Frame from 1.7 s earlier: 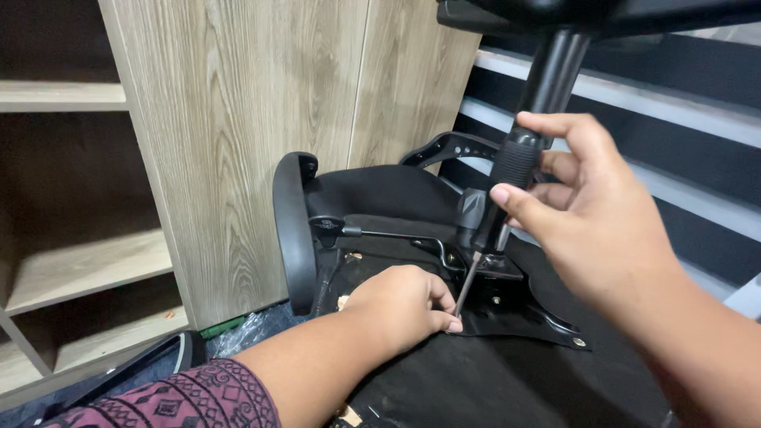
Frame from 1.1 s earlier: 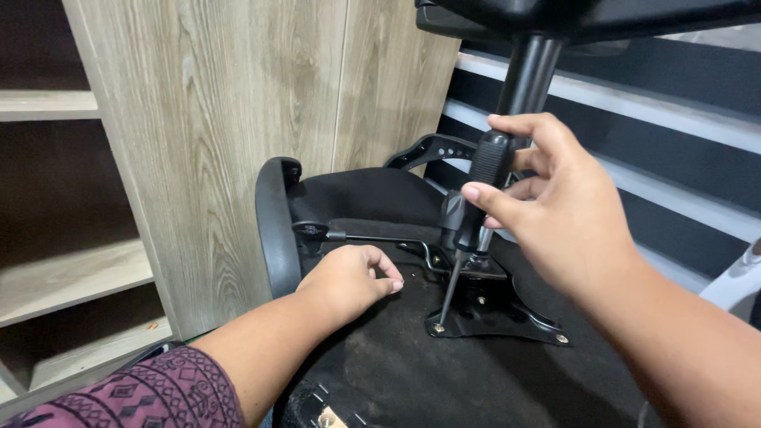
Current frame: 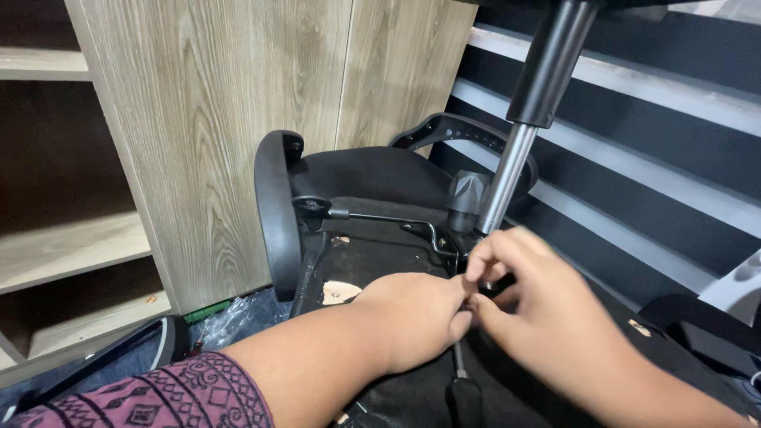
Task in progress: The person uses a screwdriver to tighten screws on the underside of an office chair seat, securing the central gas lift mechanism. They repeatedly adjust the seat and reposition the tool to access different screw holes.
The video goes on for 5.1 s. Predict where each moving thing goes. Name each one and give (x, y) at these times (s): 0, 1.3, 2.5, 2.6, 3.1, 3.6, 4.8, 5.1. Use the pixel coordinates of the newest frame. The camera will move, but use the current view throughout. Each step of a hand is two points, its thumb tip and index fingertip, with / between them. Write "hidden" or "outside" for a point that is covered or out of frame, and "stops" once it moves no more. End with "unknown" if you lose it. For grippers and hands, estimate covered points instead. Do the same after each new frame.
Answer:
black-handled screwdriver: (463, 386) (523, 219) (498, 226) (492, 226) (480, 219) (499, 215) (514, 226) (511, 223)
left hand: (468, 322)/(464, 304) (376, 264)/(373, 268) (386, 281)/(380, 284) (386, 281)/(380, 284) (388, 282)/(382, 284) (375, 273)/(379, 282) (288, 195)/(247, 180) (287, 223)/(243, 241)
right hand: (474, 303)/(472, 278) (487, 239)/(468, 252) (463, 247)/(461, 252) (461, 250)/(461, 254) (447, 257)/(456, 257) (455, 259)/(463, 262) (460, 264)/(467, 275) (459, 261)/(467, 271)

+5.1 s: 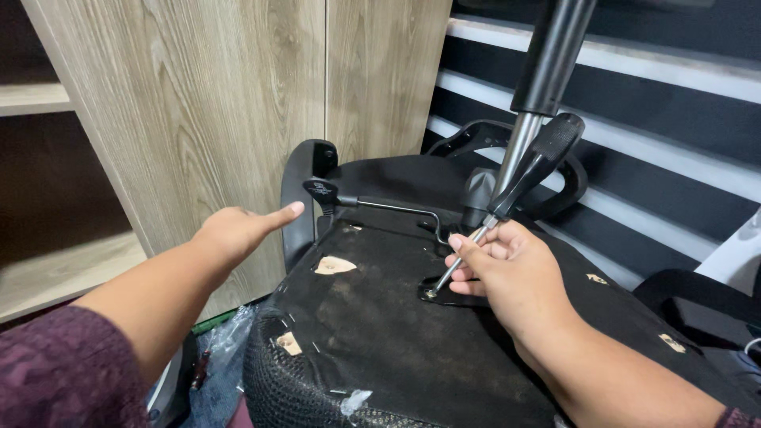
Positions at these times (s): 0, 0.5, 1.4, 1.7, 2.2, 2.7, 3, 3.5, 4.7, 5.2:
black-handled screwdriver: (507, 202) (502, 203) (517, 205) (505, 201) (475, 213) (486, 202) (493, 212) (492, 215) (494, 210) (480, 202)
black chair backrest with armrests: (392, 176) (391, 174) (376, 192) (379, 189) (374, 174) stops
black chair seat with gas lift: (458, 315) (458, 315) (458, 315) (458, 315) (458, 315) (458, 315) (458, 315) (455, 303) (487, 300) (487, 300)
left hand: (296, 215)/(259, 235) (296, 240)/(280, 262) (214, 283)/(192, 304) (186, 289)/(166, 307) (194, 288)/(171, 312) (193, 293)/(167, 312) (189, 276)/(160, 307) (307, 294)/(276, 370) (342, 261)/(364, 248) (421, 285)/(413, 284)
right hand: (455, 239)/(464, 248) (453, 239)/(460, 248) (459, 242)/(468, 250) (453, 239)/(461, 244) (430, 242)/(432, 250) (444, 234)/(445, 240) (451, 233)/(451, 242) (450, 233)/(451, 244) (456, 229)/(451, 239) (444, 223)/(446, 240)

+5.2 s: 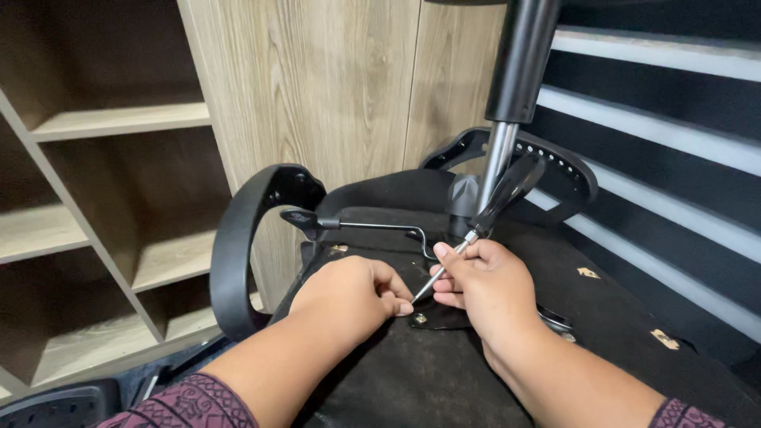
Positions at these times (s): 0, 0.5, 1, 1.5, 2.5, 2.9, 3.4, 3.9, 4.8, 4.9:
black-handled screwdriver: (483, 224) (478, 217) (473, 210) (452, 202) (438, 206) (430, 204) (444, 205) stops
left hand: (408, 312)/(402, 310) (406, 311)/(399, 306) (416, 313)/(409, 311) (422, 325)/(405, 320) (422, 320)/(405, 313) (419, 319)/(401, 314) (424, 316)/(407, 310) stops
right hand: (440, 246)/(445, 264) (436, 252)/(438, 259) (435, 249)/(441, 257) (421, 253)/(430, 261) (414, 260)/(426, 265) (409, 262)/(418, 269) (414, 268)/(427, 248) (441, 162)/(480, 86) (451, 111)/(448, 95) (451, 105)/(453, 94)

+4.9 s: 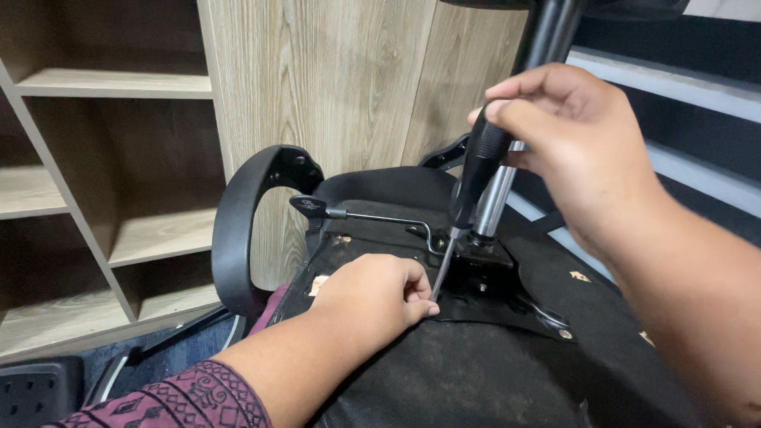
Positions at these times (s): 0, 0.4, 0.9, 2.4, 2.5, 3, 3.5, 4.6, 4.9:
left hand: (435, 311)/(417, 306) (437, 311)/(421, 304) (433, 312)/(418, 307) (437, 316)/(425, 307) (437, 314)/(425, 305) (432, 310)/(431, 301) (430, 313)/(421, 305) (387, 223)/(408, 221) (452, 234)/(459, 242)
right hand: (492, 104)/(491, 95) (480, 108)/(487, 93) (496, 107)/(500, 88) (479, 130)/(511, 105) (500, 125)/(509, 94) (483, 134)/(508, 103) (465, 135)/(493, 106) (490, 120)/(518, 100) (486, 124)/(510, 102)

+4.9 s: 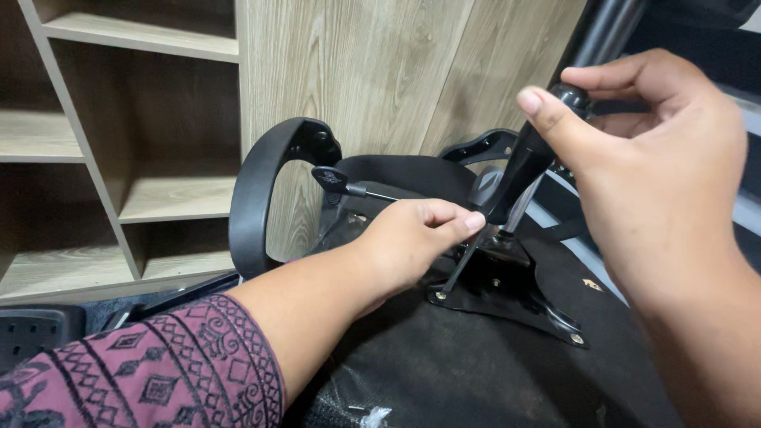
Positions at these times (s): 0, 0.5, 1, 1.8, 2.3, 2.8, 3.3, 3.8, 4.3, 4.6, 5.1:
black-handled screwdriver: (502, 200) (506, 198) (506, 196) (507, 198) (491, 203) (483, 195) (378, 169) (390, 176) (392, 175) (406, 171) (425, 175)
left hand: (476, 226)/(481, 235) (470, 252)/(474, 247) (441, 311)/(437, 291) (445, 304)/(434, 292) (479, 219)/(461, 238) (468, 232)/(457, 223) (385, 190)/(382, 199) (392, 198)/(389, 208) (394, 198)/(391, 210) (408, 194)/(398, 192) (425, 204)/(414, 204)
right hand: (539, 109)/(568, 89) (567, 103)/(568, 80) (557, 108)/(579, 94) (553, 123)/(579, 84) (521, 116)/(549, 100) (487, 166)/(506, 122) (422, 304)/(446, 301) (432, 299)/(433, 293) (422, 300)/(447, 307) (436, 302)/(429, 294) (429, 304)/(436, 284)

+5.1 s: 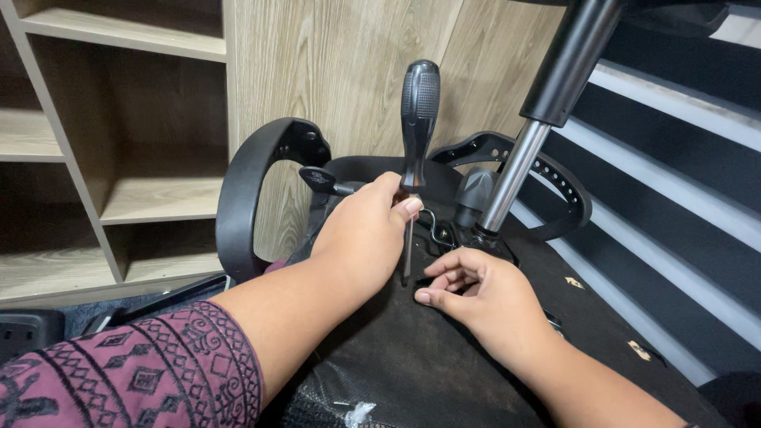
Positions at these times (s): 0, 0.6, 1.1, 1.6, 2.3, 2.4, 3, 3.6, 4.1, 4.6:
right hand: (420, 298)/(426, 278) (424, 294)/(427, 276) (423, 294)/(426, 275) (413, 291)/(441, 296) (420, 296)/(417, 279) (413, 299)/(425, 287) (411, 298)/(427, 286) (415, 294)/(428, 285) (424, 292)/(409, 276) (424, 294)/(419, 285)

